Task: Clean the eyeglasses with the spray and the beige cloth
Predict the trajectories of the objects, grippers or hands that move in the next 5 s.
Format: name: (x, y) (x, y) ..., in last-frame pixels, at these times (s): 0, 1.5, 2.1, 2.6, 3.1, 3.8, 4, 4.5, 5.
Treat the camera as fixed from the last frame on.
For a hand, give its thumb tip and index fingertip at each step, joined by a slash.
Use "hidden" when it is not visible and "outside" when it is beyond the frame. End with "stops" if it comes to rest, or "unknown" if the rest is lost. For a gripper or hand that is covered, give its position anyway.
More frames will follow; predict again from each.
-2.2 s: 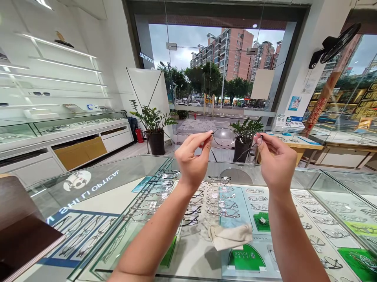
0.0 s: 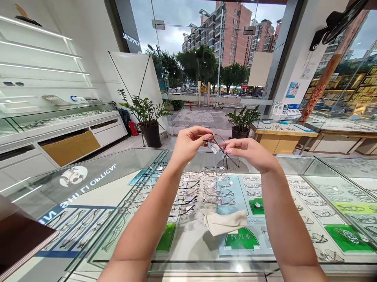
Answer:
thin round wire-frame eyeglasses: (220, 150) (199, 157) (194, 169) (189, 172) stops
thin metal eyeglasses with blue-reflecting lenses: hidden hidden hidden hidden (162, 182) (140, 202) (149, 199) (214, 164) (216, 164)
left hand: (215, 135)/(213, 134) (197, 155)/(198, 156) (190, 168)/(191, 166) (190, 169)/(191, 166) (163, 189)/(163, 189) (132, 216)/(136, 213) (149, 207)/(146, 206) (214, 161)/(213, 161) (216, 169)/(216, 170)
right hand: (225, 151)/(225, 154) (226, 141)/(223, 143) (222, 143)/(219, 145) (219, 145)/(217, 148) (235, 144)/(247, 172) (268, 209)/(293, 230) (247, 208)/(270, 215) (215, 169)/(216, 168) (218, 170)/(217, 172)

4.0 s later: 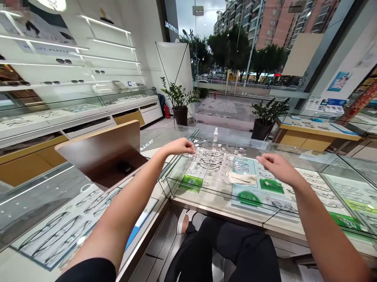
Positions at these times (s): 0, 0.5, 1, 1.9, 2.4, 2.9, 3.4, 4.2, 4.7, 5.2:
thin metal eyeglasses with blue-reflecting lenses: (196, 150) (237, 138) (237, 140) (240, 145) (240, 145) (236, 144) (237, 141) (233, 144) (237, 144) (238, 143)
small white spray bottle: (216, 135) (216, 135) (216, 135) (216, 135) (216, 135) (216, 135) (216, 135) (216, 135) (215, 133) (224, 133)
left hand: (197, 154)/(194, 154) (237, 136)/(236, 137) (237, 143)/(237, 144) (239, 145)/(239, 147) (237, 144)/(237, 145) (229, 136)/(229, 137) (237, 144)/(238, 144) (227, 139)/(228, 138) (219, 137)/(216, 134) (229, 133)/(227, 130)
right hand: (256, 158)/(269, 166) (237, 142)/(237, 142) (239, 144)/(237, 147) (242, 144)/(246, 142) (246, 145)/(246, 142) (247, 144)/(246, 144) (235, 147)/(234, 143) (241, 146)/(238, 145) (244, 145)/(241, 145) (245, 143)/(242, 145)

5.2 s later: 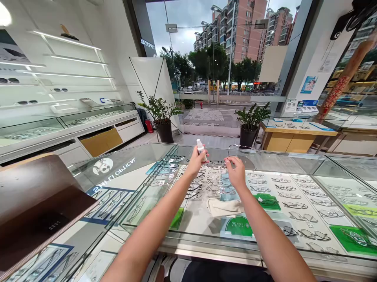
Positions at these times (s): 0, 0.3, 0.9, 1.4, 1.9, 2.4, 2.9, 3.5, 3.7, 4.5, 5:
thin metal eyeglasses with blue-reflecting lenses: (219, 161) (214, 166) (217, 164) (222, 159) (225, 159) (230, 160) (230, 160) (232, 159) (232, 157) (235, 156) (238, 155)
small white spray bottle: (201, 150) (198, 161) (205, 165) (213, 168) (209, 167) (143, 173) (120, 186) stops
beige cleaning cloth: (224, 207) (224, 207) (224, 207) (224, 207) (224, 207) (224, 207) (224, 207) (236, 204) (234, 206) (212, 156) (212, 187)
left hand: (206, 149)/(205, 146) (193, 148)/(202, 164) (210, 158)/(211, 170) (216, 163)/(213, 175) (213, 161)/(212, 173) (147, 177)/(149, 174) (127, 187)/(121, 184) (231, 209)/(231, 200) (228, 209)/(227, 209) (210, 152)/(213, 145) (218, 191)/(221, 183)
right hand: (227, 160)/(224, 161) (219, 164)/(218, 168) (215, 168)/(213, 172) (223, 162)/(221, 165) (227, 160)/(225, 162) (232, 159)/(230, 159) (232, 158)/(231, 159) (233, 157)/(232, 157) (233, 156)/(232, 157) (236, 155)/(235, 156) (240, 153)/(239, 154)

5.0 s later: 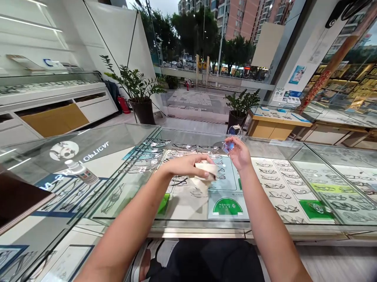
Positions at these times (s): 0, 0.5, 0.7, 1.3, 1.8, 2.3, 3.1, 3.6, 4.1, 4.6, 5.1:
thin metal eyeglasses with blue-reflecting lenses: (231, 141) (230, 141) (228, 141) (224, 145) (219, 149) (209, 151) (208, 150) (210, 155) (208, 156) stops
beige cleaning cloth: (204, 174) (202, 177) (195, 175) (195, 185) (198, 156) (197, 157) (201, 156) (200, 150) (202, 148) stops
left hand: (210, 178)/(213, 169) (201, 164)/(203, 162) (198, 155)/(200, 162) (203, 181)/(212, 175) (196, 143)/(198, 139) (202, 145)/(199, 141) (208, 147)/(204, 161) (200, 137)/(205, 145) (205, 144)/(210, 148) (203, 143)/(203, 143) (207, 147)/(210, 152)
right hand: (233, 139)/(232, 140) (232, 139)/(232, 141) (230, 141)/(229, 143) (226, 146)/(224, 148) (222, 151)/(218, 154) (211, 158)/(209, 163) (212, 159)/(210, 164) (212, 152)/(208, 156) (207, 159)/(205, 164) (211, 153)/(208, 157) (208, 157)/(206, 162)

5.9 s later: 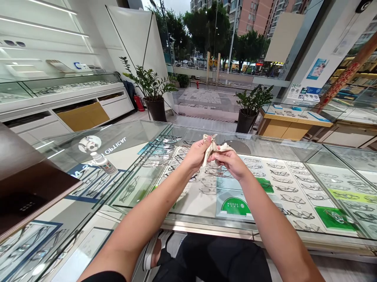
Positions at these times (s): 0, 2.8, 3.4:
beige cleaning cloth: (210, 149) hidden (217, 164)
right hand: (214, 155)/(210, 159) (225, 159)/(226, 161) (223, 147)/(223, 148)

